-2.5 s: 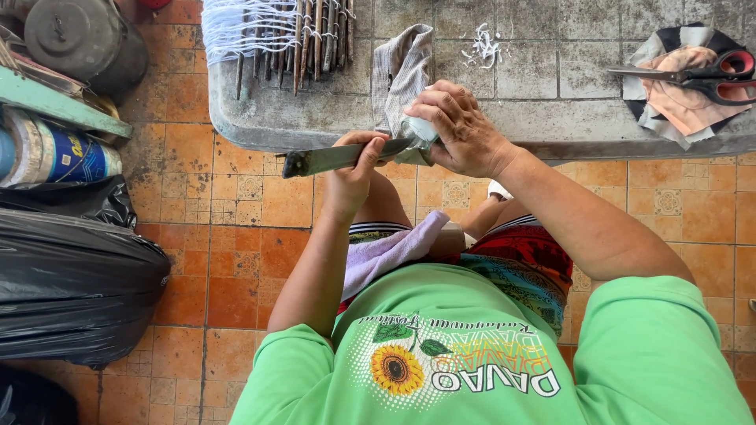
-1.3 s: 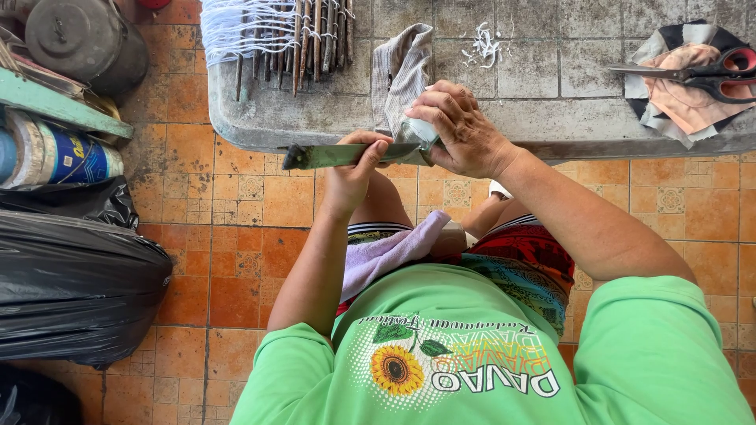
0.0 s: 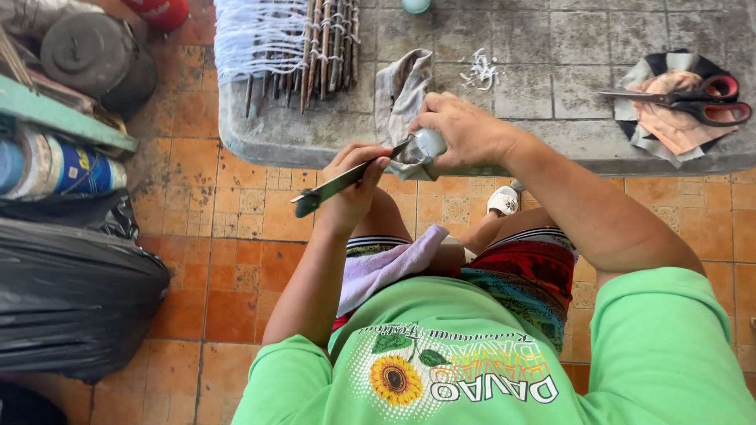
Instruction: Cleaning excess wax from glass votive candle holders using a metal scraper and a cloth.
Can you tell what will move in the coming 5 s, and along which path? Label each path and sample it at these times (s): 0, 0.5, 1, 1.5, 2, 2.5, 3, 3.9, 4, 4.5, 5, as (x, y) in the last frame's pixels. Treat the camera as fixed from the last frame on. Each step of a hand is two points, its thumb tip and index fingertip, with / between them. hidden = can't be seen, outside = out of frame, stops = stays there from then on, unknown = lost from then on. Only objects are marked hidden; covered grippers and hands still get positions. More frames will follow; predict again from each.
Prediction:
metal scraper knife: (348, 178) (350, 185) (351, 177) (348, 160) (378, 221) (357, 188) (343, 168) (378, 174) (380, 177) (385, 187) (346, 176)
glass votive candle: (428, 143) (419, 141) (420, 144) (422, 146) (431, 125) (426, 134) (429, 133) (426, 136) (426, 136) (431, 137) (437, 130)
left hand: (387, 156)/(389, 149) (378, 159)/(385, 151) (384, 154)/(388, 151) (384, 149)/(387, 152) (390, 192)/(406, 192) (398, 152)/(400, 147) (381, 156)/(383, 160) (410, 145)/(412, 141) (412, 147)/(414, 140) (419, 152)/(427, 144) (380, 154)/(387, 148)
right hand: (435, 166)/(413, 132) (432, 161)/(406, 131) (434, 164)/(405, 131) (437, 162)/(410, 134) (435, 156)/(416, 112) (415, 161)/(419, 119) (422, 159)/(421, 120) (420, 160)/(419, 122) (419, 159)/(420, 122) (423, 160)/(420, 122) (423, 166)/(427, 116)

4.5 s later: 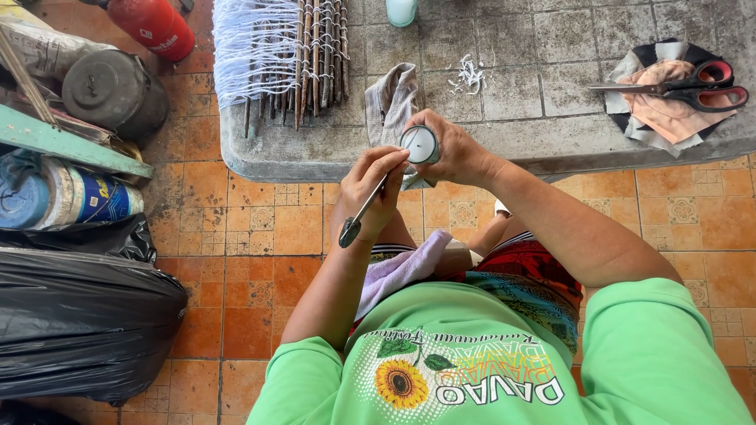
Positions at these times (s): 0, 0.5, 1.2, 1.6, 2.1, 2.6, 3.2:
metal scraper knife: (372, 197) (335, 188) (365, 177) (379, 177) (363, 207) (334, 182) (351, 163)
glass votive candle: (419, 145) (424, 139) (422, 129) (422, 128) (416, 131) (403, 139) (399, 145)
left hand: (402, 162)/(409, 153) (365, 166)/(372, 160) (401, 146)/(406, 141) (415, 146)/(418, 142) (387, 176)/(389, 175) (377, 152)/(382, 151) (379, 148)/(381, 150)
right hand: (413, 168)/(408, 132) (413, 174)/(414, 126) (415, 152)/(411, 109) (420, 153)/(404, 113) (397, 159)/(410, 113) (402, 163)/(388, 128) (396, 167)/(385, 129)

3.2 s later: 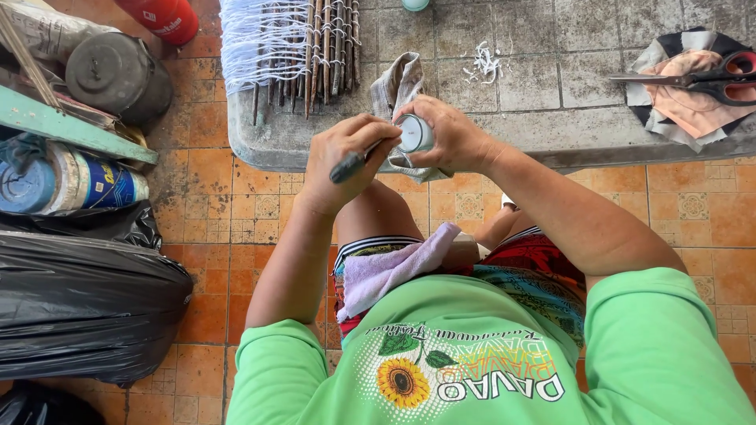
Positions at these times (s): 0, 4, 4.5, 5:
metal scraper knife: (369, 152) (545, 97) stops
glass votive candle: (412, 133) (308, 329) (295, 338) (304, 351)
gray wiping cloth: (397, 92) hidden hidden (262, 308)
right hand: (409, 157)/(398, 117) (286, 304)/(313, 333) (293, 335)/(297, 320) (289, 337)/(297, 346)

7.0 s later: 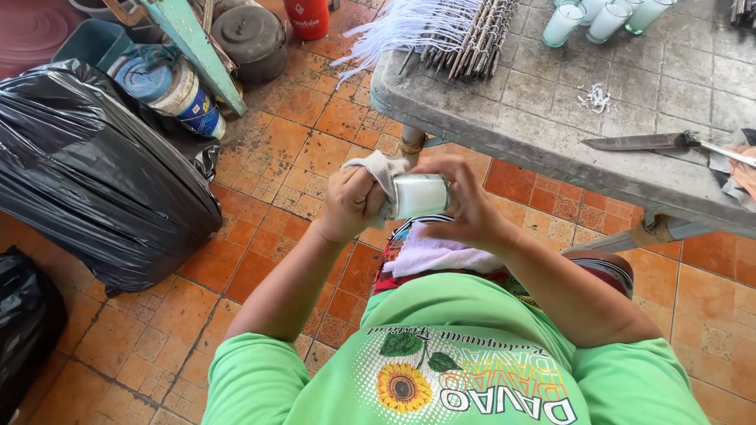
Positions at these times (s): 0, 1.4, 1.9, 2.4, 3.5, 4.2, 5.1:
glass votive candle: (419, 195) (429, 214) (428, 211) (437, 201) (436, 214) (453, 228) (463, 232)
gray wiping cloth: (378, 175) (404, 182) (399, 220) (376, 204) (406, 216) (419, 224) (431, 236)
left hand: (387, 180)/(380, 189) (415, 203)/(410, 193) (404, 193)/(396, 204) (375, 209)/(377, 205) (427, 223)/(417, 211) (434, 239)/(426, 224) (444, 242)/(443, 225)
right hand: (414, 234)/(423, 166) (450, 193)/(413, 209) (422, 231)/(428, 186) (471, 197)/(434, 188) (454, 222)/(432, 185) (466, 256)/(454, 183) (473, 257)/(460, 174)

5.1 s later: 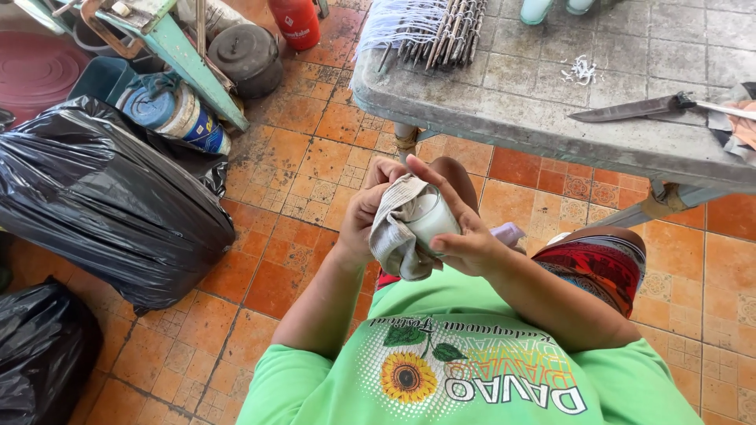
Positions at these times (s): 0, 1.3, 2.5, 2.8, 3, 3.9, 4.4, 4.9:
glass votive candle: (432, 220) (442, 230) (438, 211) (438, 212) (436, 215) (438, 225) (451, 207) (443, 227)
gray wiping cloth: (396, 226) (425, 216) (369, 183) (381, 179) (384, 180) (398, 217) (328, 180) (406, 200)
left hand: (405, 230)/(409, 214) (429, 224)/(422, 211) (359, 192)/(375, 161) (372, 189)/(383, 184) (387, 197)/(388, 196) (398, 214)/(392, 215) (323, 180)/(319, 175) (416, 211)/(410, 205)
right hand: (442, 243)/(426, 163) (448, 194)/(422, 229) (467, 184)/(429, 196) (463, 183)/(432, 196) (459, 187)/(426, 200) (434, 231)/(431, 202) (479, 187)/(437, 200) (452, 198)/(425, 226)

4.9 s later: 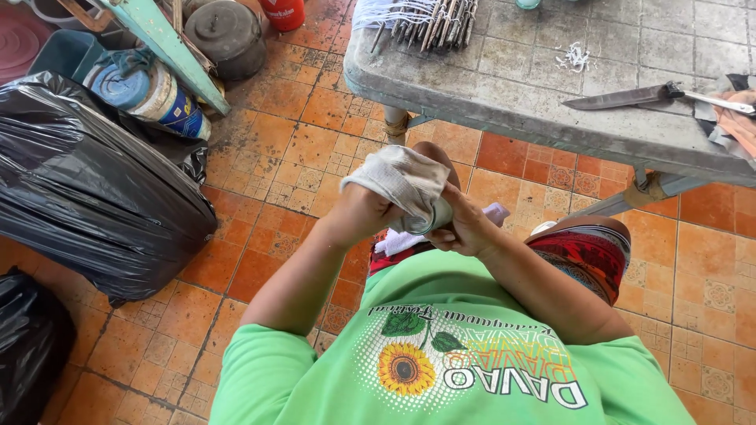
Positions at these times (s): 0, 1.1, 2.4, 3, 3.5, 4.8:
glass votive candle: (438, 213) (423, 203) (528, 166) (575, 139) (644, 56) outside
gray wiping cloth: (402, 184) (382, 198) (466, 158) (531, 132) (485, 67) (502, 57)
glass votive candle: (527, 4) (527, 4) (527, 4) (527, 4) (527, 4) outside
left hand: (412, 196)/(405, 190) (391, 189)/(382, 202) (454, 124)/(463, 134) (535, 130)/(540, 139) (486, 49)/(487, 54) (508, 39)/(511, 41)
right hand: (447, 183)/(420, 212) (418, 228)/(426, 186) (500, 188)/(533, 140) (548, 154)/(580, 119) (615, 74)/(644, 38) outside

